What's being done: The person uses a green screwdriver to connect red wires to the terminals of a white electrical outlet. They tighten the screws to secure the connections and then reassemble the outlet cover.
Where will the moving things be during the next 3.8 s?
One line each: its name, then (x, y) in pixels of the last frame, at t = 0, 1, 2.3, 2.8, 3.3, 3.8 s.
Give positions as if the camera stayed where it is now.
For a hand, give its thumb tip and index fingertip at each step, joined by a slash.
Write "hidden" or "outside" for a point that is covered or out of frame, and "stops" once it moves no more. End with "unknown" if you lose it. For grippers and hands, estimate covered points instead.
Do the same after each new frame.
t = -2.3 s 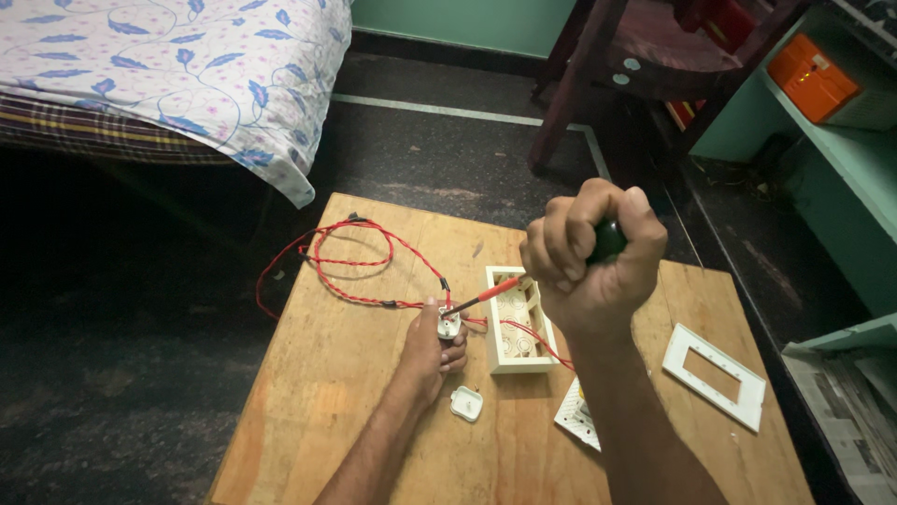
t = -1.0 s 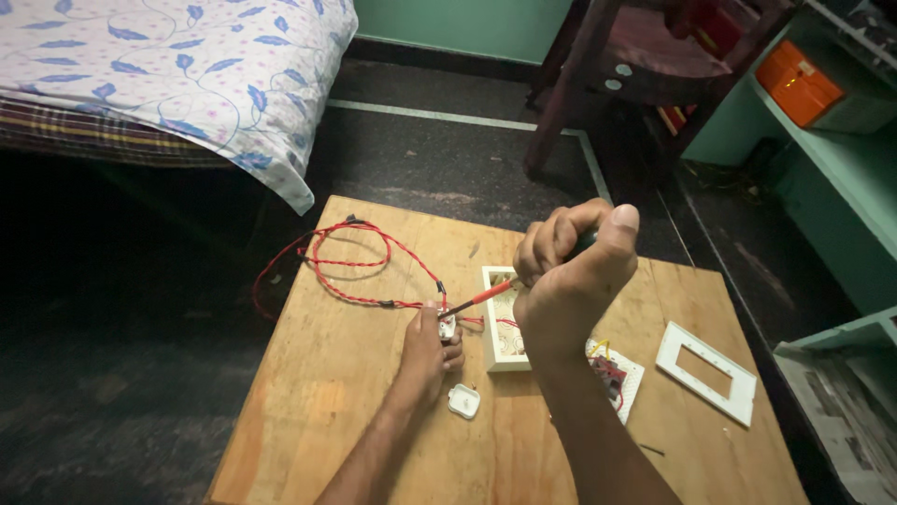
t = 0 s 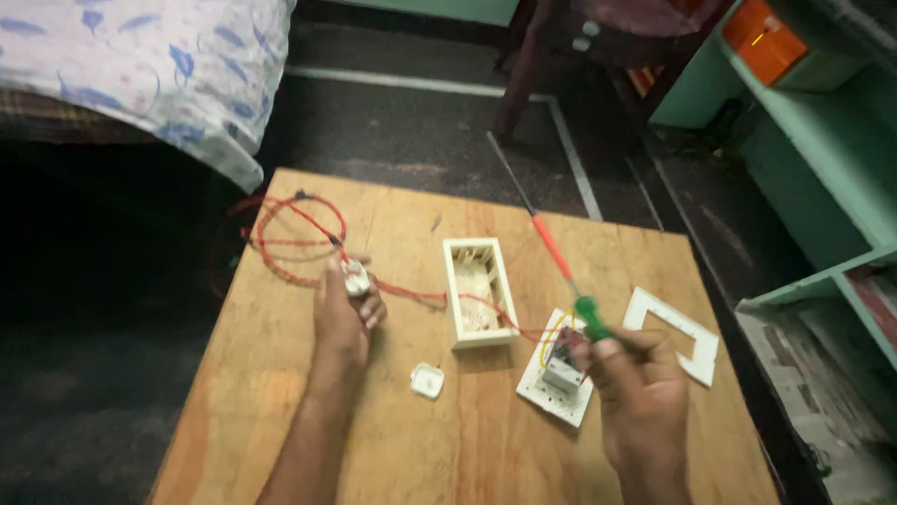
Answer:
green-handled screwdriver with red sleeve: (555, 252) (428, 330) (418, 330) stops
white plug body on red cord: (356, 278) (340, 271) (392, 277) (412, 275) (423, 281) (425, 281)
small white plug cover: (426, 380) (426, 380) (442, 306) (452, 281) (437, 279) (439, 279)
left hand: (327, 259)/(361, 260) (312, 257)/(343, 253) (371, 264)/(398, 250) (396, 278)/(406, 249) (422, 296)/(425, 262) (426, 300)/(427, 259)
right hand: (604, 345)/(610, 330) (443, 396)/(445, 371) (450, 309)/(443, 284) (447, 299)/(450, 266) (437, 299)/(438, 261) (443, 298)/(441, 265)

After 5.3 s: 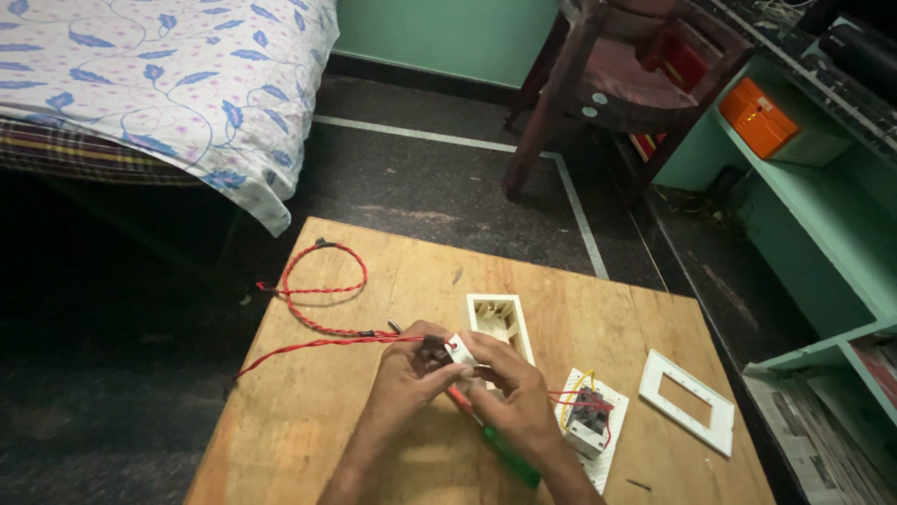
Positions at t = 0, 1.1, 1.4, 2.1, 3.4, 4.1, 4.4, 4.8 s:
white plug body on red cord: (455, 353) (471, 359) (467, 358) (466, 355) (464, 359) (468, 365) (473, 376) (468, 379)
small white plug cover: (464, 349) hidden hidden hidden (466, 351) (471, 359) (481, 370) (474, 371)
left hand: (464, 367)/(454, 343) (452, 353)/(458, 349) (450, 349)/(453, 353) (450, 348)/(456, 352) (455, 357)/(458, 342) (461, 369)/(461, 336) (465, 388)/(483, 344) (455, 377)/(469, 362)
right hand: (467, 381)/(466, 337) (482, 361)/(469, 355) (485, 362)/(470, 353) (482, 361)/(469, 350) (484, 361)/(485, 333) (481, 370)/(473, 352) (497, 367)/(481, 363) (491, 370)/(469, 382)

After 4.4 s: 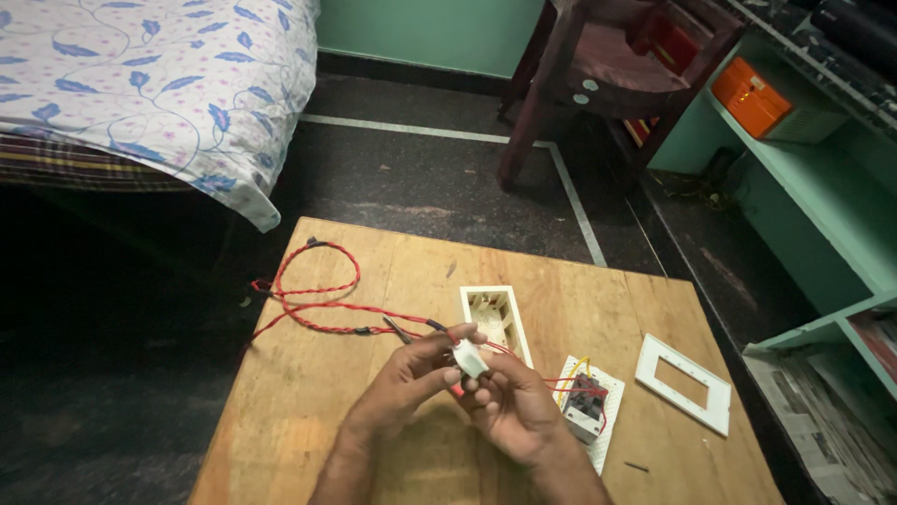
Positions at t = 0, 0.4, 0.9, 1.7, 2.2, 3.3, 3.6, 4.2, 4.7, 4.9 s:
white plug body on red cord: (465, 363) (461, 368) (453, 354) (403, 313) (419, 317) (436, 334) (437, 337) stops
tiny metal screw: hidden hidden hidden (451, 411) hidden (438, 335) (441, 339) (444, 336) hidden hidden
left hand: (457, 375)/(474, 332) (448, 365)/(462, 350) (443, 344)/(448, 342) (401, 321)/(401, 310) (416, 325)/(417, 313) (434, 342)/(437, 324) (439, 344)/(441, 330) (438, 344)/(441, 331) (425, 343)/(434, 332) (427, 343)/(435, 333)
right hand: (489, 354)/(474, 351) (483, 358)/(462, 370) (467, 352)/(456, 349) (473, 405)/(475, 391) (456, 415)/(456, 408) (443, 347)/(441, 335) (446, 348)/(446, 338) (443, 338)/(445, 326) (497, 411)/(499, 402) (505, 445)/(509, 419)

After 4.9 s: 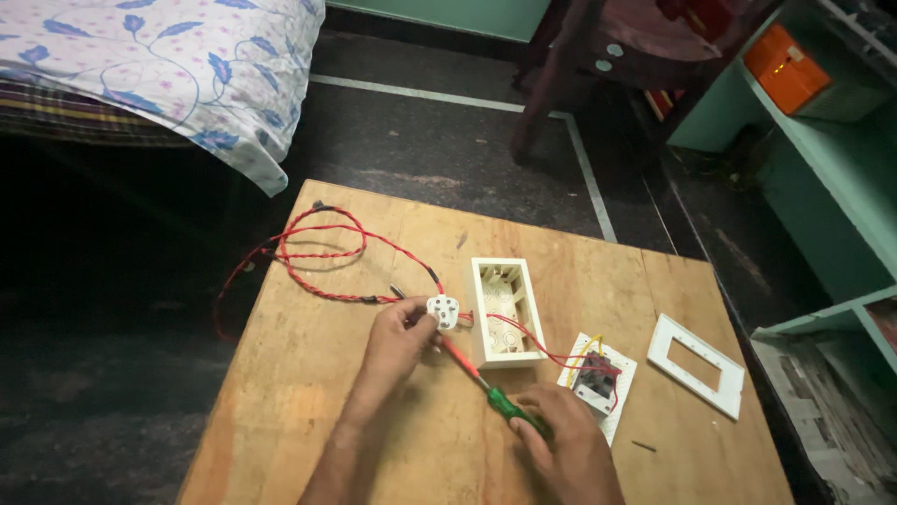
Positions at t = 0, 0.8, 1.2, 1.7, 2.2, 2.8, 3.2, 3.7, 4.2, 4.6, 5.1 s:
green-handled screwdriver with red sleeve: (462, 361) (473, 379) (503, 434) (544, 335) (518, 338) (542, 349) (522, 337) (581, 341) (539, 346) (538, 349) (535, 357)
white plug body on red cord: (442, 313) (397, 285) (403, 287) (414, 292) (405, 286) (438, 289) (425, 287) (435, 309) (437, 316) (434, 320) (416, 339)
small white plug cover: hidden hidden hidden hidden hidden hidden hidden (437, 318) (444, 320) (440, 324) (422, 330)
left hand: (436, 315)/(444, 305) (390, 289)/(393, 279) (399, 291)/(401, 280) (410, 299)/(413, 288) (408, 290)/(404, 280) (434, 299)/(435, 280) (420, 294)/(421, 278) (420, 312)/(414, 299) (421, 319)/(415, 302) (417, 324)/(410, 300) (399, 341)/(392, 316)
right hand: (515, 421)/(520, 395) (514, 438)/(522, 403) (533, 462)/(534, 459) (503, 351)/(503, 343) (574, 323)/(537, 330) (635, 334)/(582, 367) (524, 322)/(508, 322) (552, 349)/(535, 336) (520, 366)/(501, 358) (520, 366)/(500, 359) (519, 372)/(501, 365)

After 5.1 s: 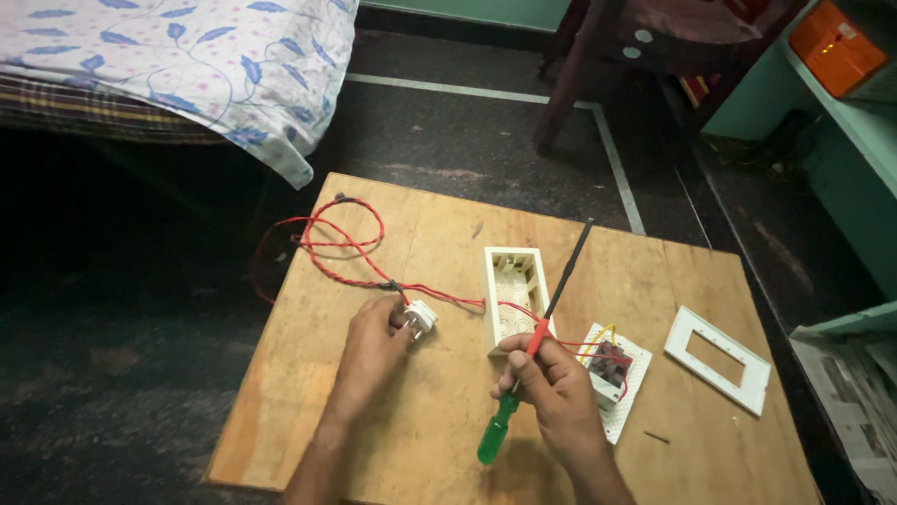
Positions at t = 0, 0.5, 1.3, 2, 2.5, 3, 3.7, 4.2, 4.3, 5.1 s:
green-handled screwdriver with red sleeve: (535, 341) (535, 344) (835, 416) (586, 414) (596, 415) (574, 416) (520, 385) (477, 379) (430, 289) (430, 289)
left hand: (409, 327)/(403, 302) (385, 347)/(376, 321) (534, 477)/(519, 457) (448, 409)/(454, 384) (453, 418)/(456, 381) (457, 428)/(465, 395) (357, 335)/(366, 302) (359, 333)/(361, 329) (359, 333)/(361, 329) (403, 328)/(415, 312)
right hand: (521, 356)/(504, 350) (520, 359)/(505, 353) (725, 382)/(705, 386) (592, 426)/(582, 408) (609, 430)/(596, 410) (561, 419)/(570, 417) (525, 401)/(521, 385) (471, 379)/(470, 353) (443, 365)/(450, 335) (411, 342)/(415, 311)

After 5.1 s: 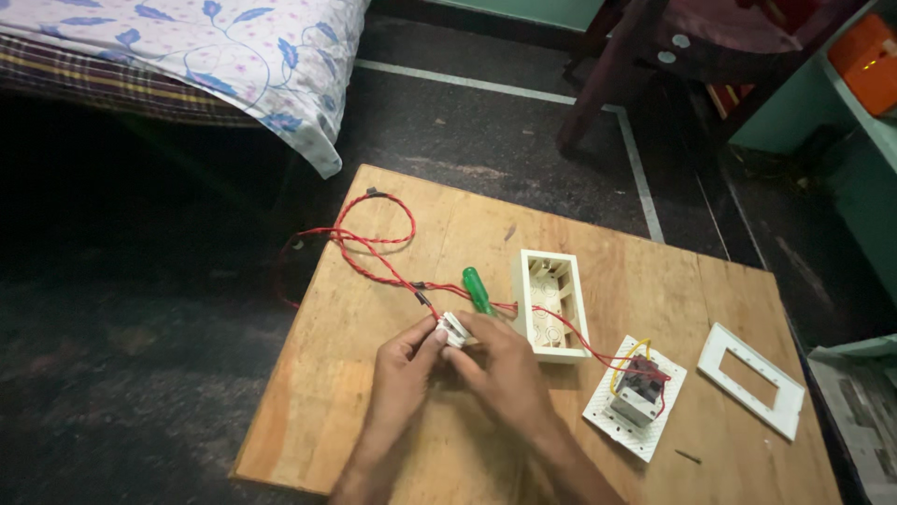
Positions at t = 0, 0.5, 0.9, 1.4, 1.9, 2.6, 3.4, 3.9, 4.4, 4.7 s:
white plug body on red cord: (450, 332) (452, 340) (451, 340) (452, 342) (462, 343) (407, 315) (453, 345) (454, 354) stops
small white plug cover: (457, 325) (464, 325) (456, 333) (457, 336) (439, 330) (415, 321) (451, 359) (452, 367) stops
tiny metal screw: hidden hidden hidden hidden hidden (453, 357) (471, 347) (457, 353) stops
left hand: (441, 333)/(452, 316) (447, 345)/(455, 321) (446, 345)/(451, 322) (446, 348)/(451, 327) (442, 344)/(452, 335) (393, 313)/(394, 318) (438, 336)/(434, 346) (442, 346)/(439, 354) stops
right hand: (452, 349)/(457, 317) (473, 336)/(464, 319) (469, 346)/(461, 329) (464, 359)/(460, 328) (474, 348)/(463, 340) (457, 351)/(458, 340) (479, 345)/(478, 340) (471, 359)/(461, 350) (486, 373)/(459, 360) (489, 371)/(463, 357)

